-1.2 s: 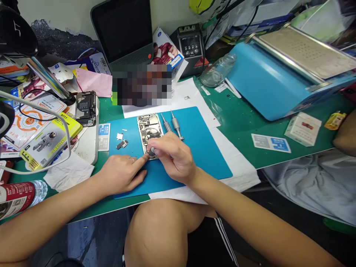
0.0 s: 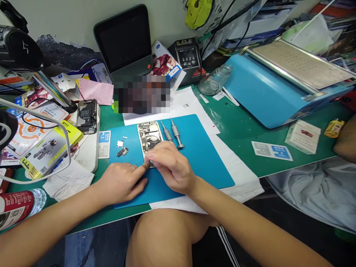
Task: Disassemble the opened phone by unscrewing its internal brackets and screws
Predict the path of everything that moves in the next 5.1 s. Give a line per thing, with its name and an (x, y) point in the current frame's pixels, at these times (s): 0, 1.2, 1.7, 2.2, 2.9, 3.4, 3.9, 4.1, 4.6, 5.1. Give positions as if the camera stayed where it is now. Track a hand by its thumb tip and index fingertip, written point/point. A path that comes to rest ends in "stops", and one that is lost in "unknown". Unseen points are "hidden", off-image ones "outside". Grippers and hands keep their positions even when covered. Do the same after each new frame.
right hand: (155, 162)/(144, 155) (154, 161)/(148, 152) (155, 161)/(149, 152) (155, 161)/(150, 149) (154, 163)/(149, 155) (155, 164)/(149, 157) (155, 162)/(150, 154) (155, 163)/(151, 154) (156, 163)/(149, 155) (157, 162)/(155, 151)

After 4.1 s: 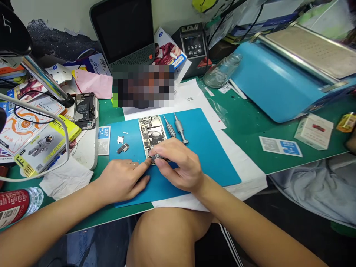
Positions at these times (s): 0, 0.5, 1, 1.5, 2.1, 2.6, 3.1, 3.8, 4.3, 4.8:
silver precision screwdriver: (156, 156) (156, 158) (159, 156) (160, 153) (161, 153) (162, 154) (161, 155) (162, 154) (163, 154) (222, 128)
right hand: (157, 160)/(154, 151) (158, 161)/(151, 152) (159, 159)/(159, 147) (158, 157)/(158, 143) (157, 157)/(159, 144) (160, 159)/(162, 147) (161, 158)/(160, 147) (162, 159)/(162, 149) (160, 159)/(159, 146) (213, 126)/(204, 122)

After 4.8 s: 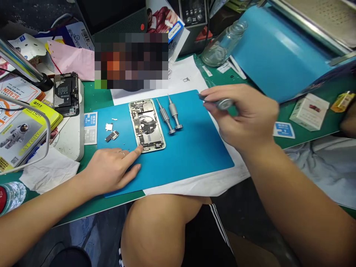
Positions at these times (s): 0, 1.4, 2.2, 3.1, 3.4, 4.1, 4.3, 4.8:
silver precision screwdriver: (221, 105) (167, 110) stops
dark gray precision screwdriver: (165, 116) (208, 140) (193, 118) (139, 159) (140, 135) (163, 134) (162, 141) (159, 140)
left hand: (140, 164)/(142, 148) (138, 165)/(140, 149) (138, 169)/(142, 158) (134, 164)/(130, 163) (121, 171)/(116, 182) (137, 160)/(134, 152) (137, 161)/(138, 154) (135, 159)/(137, 155)
right hand: (210, 105)/(200, 100) (223, 146)/(212, 139) (176, 129)/(199, 91) (139, 163)/(142, 138) (137, 144)/(136, 117) (154, 141)/(167, 113) (154, 149)/(173, 122) (153, 147)/(169, 121)

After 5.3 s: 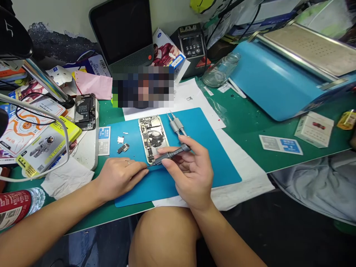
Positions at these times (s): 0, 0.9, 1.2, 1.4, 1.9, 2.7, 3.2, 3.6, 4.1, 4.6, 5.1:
dark gray precision screwdriver: (171, 154) (168, 155) (164, 159) (165, 158) (192, 148) (173, 143) (168, 145) (164, 149) stops
left hand: (147, 171)/(146, 169) (147, 172)/(144, 172) (149, 174)/(145, 171) (150, 175)/(146, 170) (150, 178)/(151, 163) (154, 181)/(153, 163) stops
right hand: (162, 160)/(177, 138) (159, 162)/(174, 140) (155, 166)/(169, 144) (157, 164)/(172, 140) (177, 157)/(205, 131) (165, 150)/(176, 133) (162, 153)/(172, 133) (165, 154)/(166, 140) (166, 155)/(163, 142) stops

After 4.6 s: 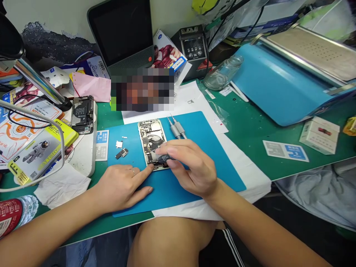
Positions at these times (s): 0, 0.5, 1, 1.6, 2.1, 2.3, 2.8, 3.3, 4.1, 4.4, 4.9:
dark gray precision screwdriver: (164, 158) (163, 159) (164, 156) (164, 157) (165, 156) (166, 153) (167, 155) (150, 164) (167, 152) (166, 152) (165, 154)
left hand: (152, 188)/(152, 168) (152, 189)/(153, 167) (152, 189)/(153, 168) (154, 188)/(154, 168) (153, 188)/(153, 168) (153, 188)/(153, 168) (148, 182)/(152, 168) (128, 168)/(134, 160) (142, 167)/(143, 159) (142, 168)/(144, 161) (142, 168)/(144, 164)
right hand: (168, 161)/(165, 150) (168, 161)/(164, 151) (165, 159)/(168, 147) (170, 157)/(165, 147) (168, 158)/(163, 147) (168, 158)/(170, 140) (163, 162)/(179, 147) (155, 168)/(148, 161) (166, 158)/(174, 134) (165, 158)/(172, 135) (164, 160)/(170, 138)

